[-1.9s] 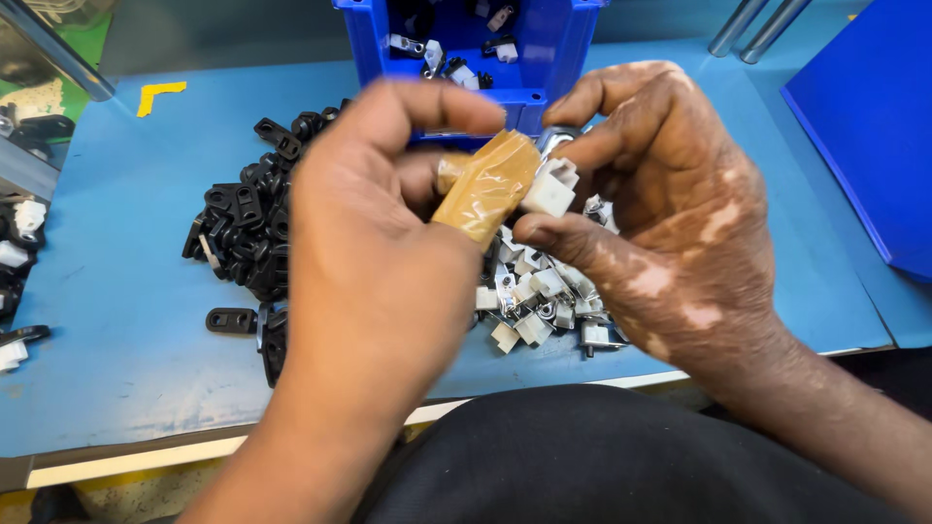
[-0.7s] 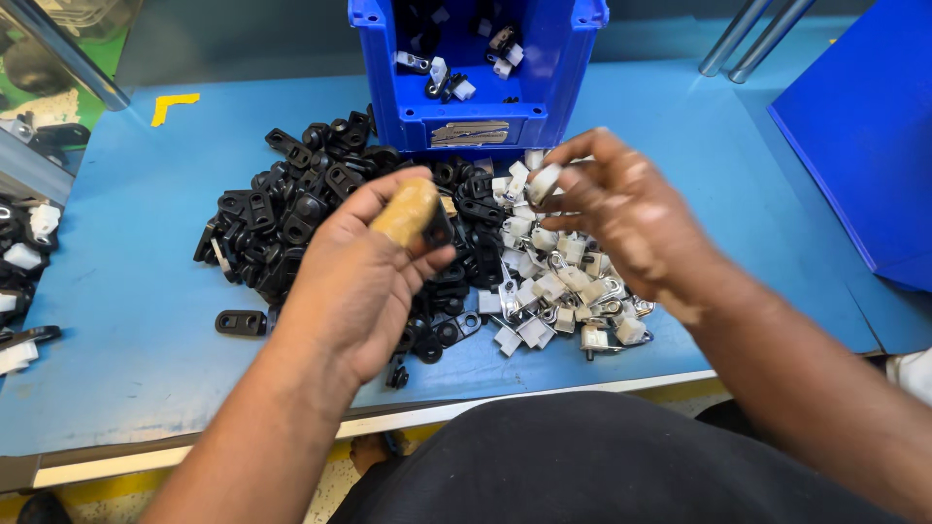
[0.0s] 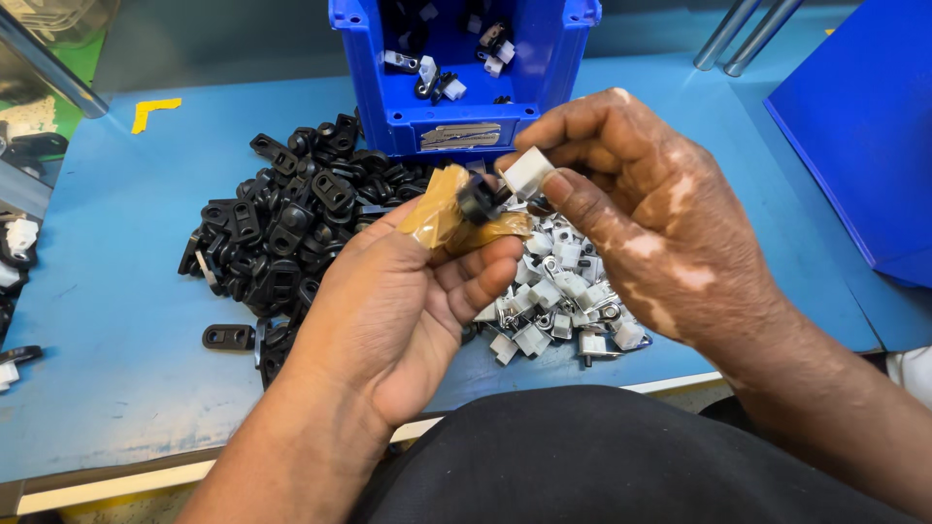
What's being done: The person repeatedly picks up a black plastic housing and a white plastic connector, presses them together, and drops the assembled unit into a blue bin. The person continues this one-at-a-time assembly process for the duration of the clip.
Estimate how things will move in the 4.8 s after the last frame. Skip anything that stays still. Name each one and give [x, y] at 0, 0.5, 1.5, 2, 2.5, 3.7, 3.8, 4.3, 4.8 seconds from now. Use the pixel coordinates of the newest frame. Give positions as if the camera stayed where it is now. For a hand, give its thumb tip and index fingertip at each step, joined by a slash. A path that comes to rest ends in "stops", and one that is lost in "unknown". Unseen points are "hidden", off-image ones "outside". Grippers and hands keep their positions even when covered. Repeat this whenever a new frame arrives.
black plastic housing: [478, 199] [494, 187] [525, 196] [529, 118] [524, 129] [521, 124] [498, 148] [516, 136] [528, 169]
white plastic connector: [527, 173] [528, 187] [564, 117] [603, 92] [579, 116] [523, 166] [511, 167] [529, 156] [553, 175]
left hand: [455, 196]/[486, 187] [463, 186]/[500, 194] [506, 160]/[503, 125] [479, 120]/[481, 103] [493, 126]/[474, 83] [469, 123]/[455, 78] [465, 142]/[448, 78] [473, 116]/[461, 51] [420, 179]/[421, 176]
right hand: [541, 184]/[532, 147] [549, 202]/[532, 164] [538, 162]/[580, 89] [572, 131]/[596, 96] [524, 138]/[542, 111] [502, 208]/[584, 67] [509, 204]/[585, 56] [500, 209]/[593, 75] [558, 177]/[539, 107]

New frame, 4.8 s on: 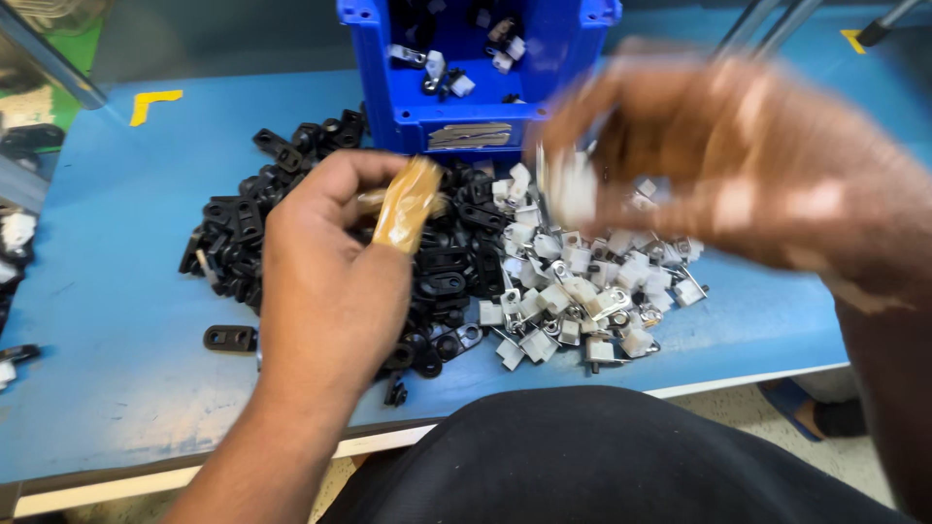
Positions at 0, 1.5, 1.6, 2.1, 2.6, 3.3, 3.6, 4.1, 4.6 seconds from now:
black plastic housing: hidden [515, 256] [510, 254] [496, 193] [541, 191] [541, 208] [542, 183] [548, 124] [526, 176]
white plastic connector: hidden [513, 209] [512, 211] [542, 196] [557, 142] [591, 140] [603, 129] [628, 103] [565, 157]
left hand: [432, 189]/[434, 184] [484, 231]/[486, 218] [480, 230]/[491, 209] [467, 203]/[504, 207] [531, 180]/[530, 106] [543, 147]/[535, 126] [526, 158]/[512, 122] [497, 157]/[490, 125] [550, 71]/[521, 7]
right hand: [576, 193]/[557, 117] [518, 243]/[505, 197] [530, 222]/[518, 196] [545, 219]/[540, 173] [566, 180]/[562, 135] [557, 175]/[610, 121] [566, 168]/[592, 106] [575, 95]/[574, 75] [544, 195]/[580, 140]

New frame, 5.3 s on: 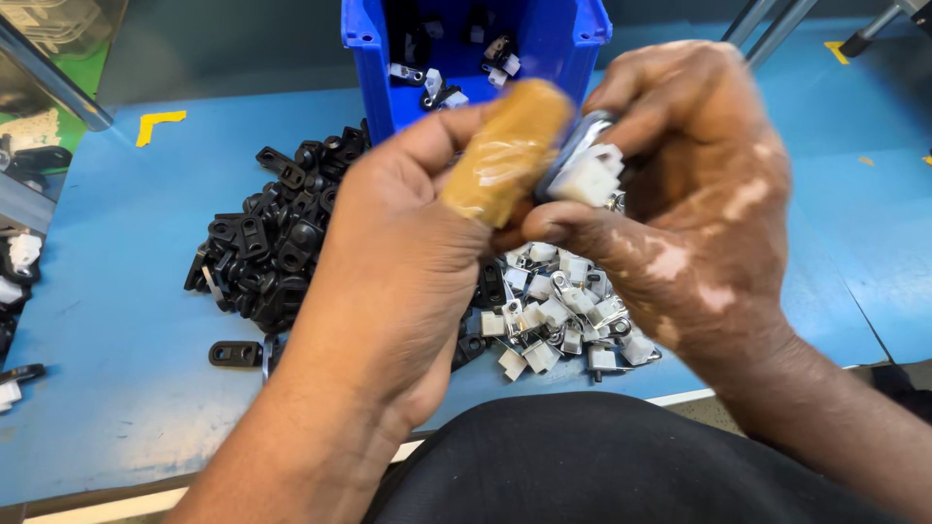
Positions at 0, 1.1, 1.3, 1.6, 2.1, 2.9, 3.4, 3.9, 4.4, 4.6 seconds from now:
black plastic housing: hidden [433, 269] [457, 278] [482, 267] [509, 227] [528, 194] [516, 179] [511, 158] [527, 193] [522, 152]
white plastic connector: hidden hidden hidden [569, 209] [537, 199] [540, 152] [543, 132] [532, 138] [560, 120] [561, 107]
left hand: [511, 167]/[526, 144] [413, 251]/[426, 239] [443, 252]/[454, 236] [460, 252]/[477, 227] [472, 205]/[503, 215] [498, 190]/[498, 142] [479, 135]/[506, 146] [485, 164]/[482, 93] [507, 168]/[505, 129] [495, 128]/[498, 97]
right hand: [538, 237]/[593, 145] [586, 294]/[578, 266] [565, 346]/[545, 297] [564, 243]/[554, 200] [544, 225]/[540, 173] [542, 175]/[541, 134] [534, 154]/[536, 94] [544, 175]/[555, 118] [548, 169]/[584, 100] [541, 147]/[589, 91]

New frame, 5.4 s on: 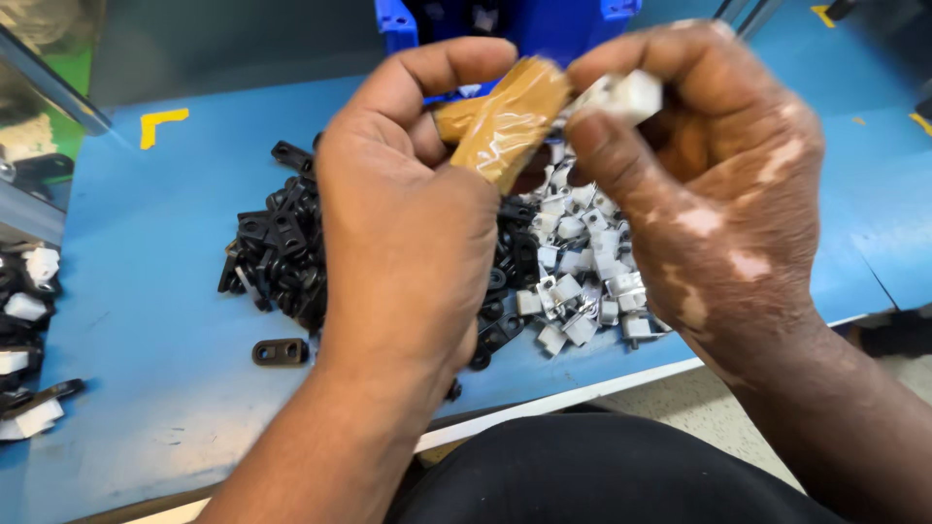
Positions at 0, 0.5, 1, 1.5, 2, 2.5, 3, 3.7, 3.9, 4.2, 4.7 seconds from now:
black plastic housing: [562, 116] [533, 96] [577, 95] hidden hidden hidden hidden hidden hidden hidden hidden
white plastic connector: [623, 99] [568, 123] [582, 142] hidden hidden hidden hidden hidden hidden hidden hidden
black plastic housing: hidden hidden hidden hidden [503, 316] [507, 270] [511, 218] [485, 123] [490, 168] [501, 185] [544, 145]
white plastic connector: hidden hidden hidden hidden hidden [601, 368] [579, 163] [514, 95] [515, 109] [527, 115] [590, 79]
left hand: [524, 114]/[497, 65] [498, 100]/[495, 48] [509, 182]/[492, 119] [463, 256]/[444, 216] [503, 305]/[506, 251] [485, 392]/[497, 381] [466, 190]/[514, 199] [483, 163]/[462, 89] [459, 144]/[450, 103] [484, 104]/[474, 67] [525, 132]/[508, 86]
right hand: [580, 111]/[594, 77] [560, 173]/[595, 112] [550, 199]/[618, 116] [601, 56]/outside [555, 282]/[562, 253] [647, 389]/[601, 349] [600, 203]/[589, 146] [510, 143]/[506, 87] [501, 159]/[530, 67] [525, 164]/[568, 97] [562, 125]/[623, 83]

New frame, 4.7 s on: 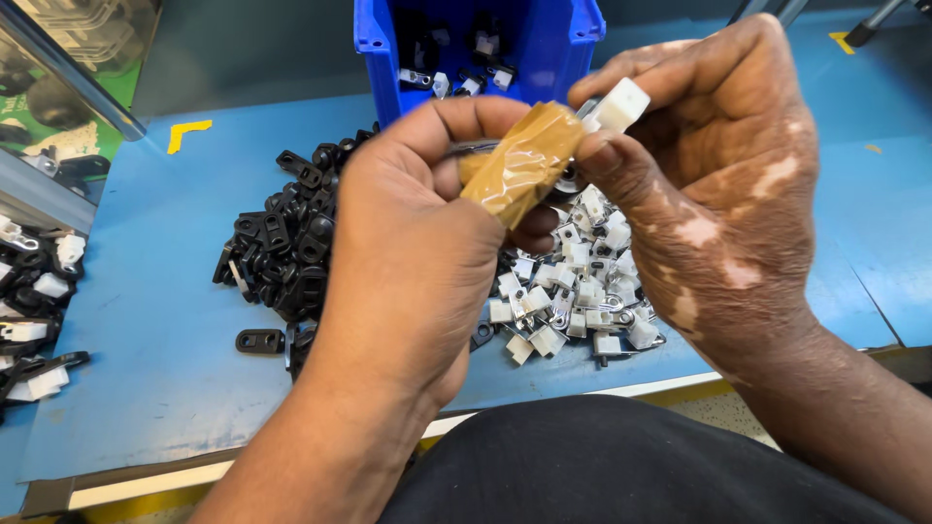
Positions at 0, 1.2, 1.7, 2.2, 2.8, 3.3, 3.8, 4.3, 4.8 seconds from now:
black plastic housing: [571, 167] [530, 130] [522, 177] [500, 193] [517, 217] hidden hidden hidden hidden
white plastic connector: [617, 108] [552, 155] [534, 195] [514, 216] [546, 220] hidden hidden hidden hidden
black plastic housing: hidden hidden hidden hidden hidden hidden [466, 281] [501, 230] [505, 197]
white plastic connector: hidden hidden hidden hidden hidden hidden [568, 215] [542, 186] [532, 176]
left hand: [552, 155]/[537, 111] [504, 109]/[502, 64] [485, 182]/[496, 136] [464, 164]/[472, 141] [492, 223]/[466, 167] [466, 262]/[459, 234] [448, 278]/[467, 225] [461, 209]/[494, 208] [467, 202]/[490, 199]
right hand: [591, 150]/[648, 111] [547, 203]/[583, 132] [516, 241]/[565, 160] [514, 253]/[542, 182] [483, 248]/[496, 186] [551, 286]/[549, 251] [552, 243]/[546, 214] [540, 204]/[538, 167] [543, 196]/[526, 148]

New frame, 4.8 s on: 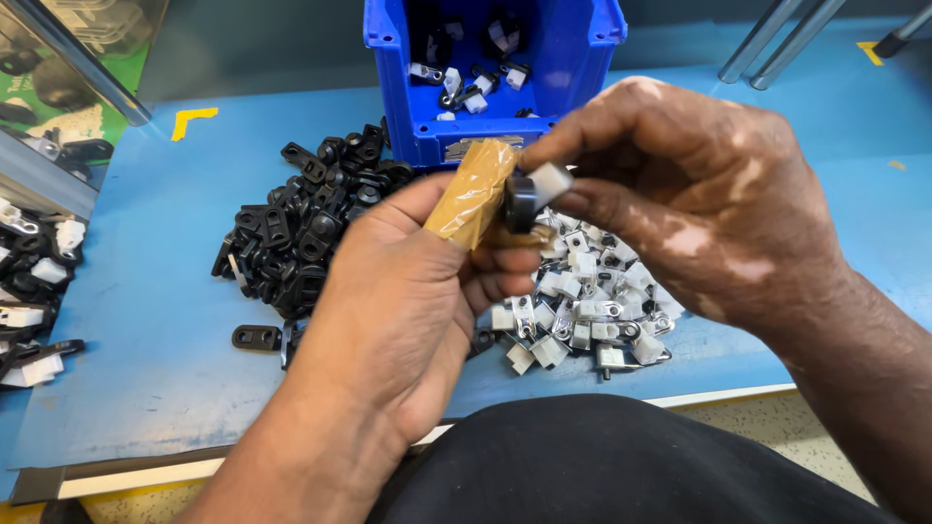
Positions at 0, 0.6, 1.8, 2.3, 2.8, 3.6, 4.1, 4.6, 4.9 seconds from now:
black plastic housing: [520, 202] [506, 163] [544, 138] [528, 140] [547, 157] [584, 346] hidden hidden hidden
white plastic connector: [549, 183] [540, 137] [619, 132] [590, 147] [547, 208] [605, 337] hidden hidden hidden
black plastic housing: hidden hidden hidden hidden hidden hidden hidden [506, 229] [538, 224]
white plastic connector: hidden hidden hidden hidden hidden hidden hidden [616, 199] [583, 166]
left hand: [482, 206]/[504, 204] [476, 192]/[474, 136] [535, 135]/[508, 88] [498, 167]/[488, 104] [513, 174]/[508, 128] [481, 304]/[491, 254] [527, 240]/[527, 219] [476, 207]/[493, 192] [498, 199]/[531, 191]
right hand: [559, 203]/[544, 156] [536, 178]/[559, 95] [557, 138]/[571, 129] [552, 178]/[556, 131] [511, 247]/[556, 164] [573, 356]/[539, 277] [581, 255]/[583, 223] [599, 222]/[590, 200] [584, 199]/[590, 149]

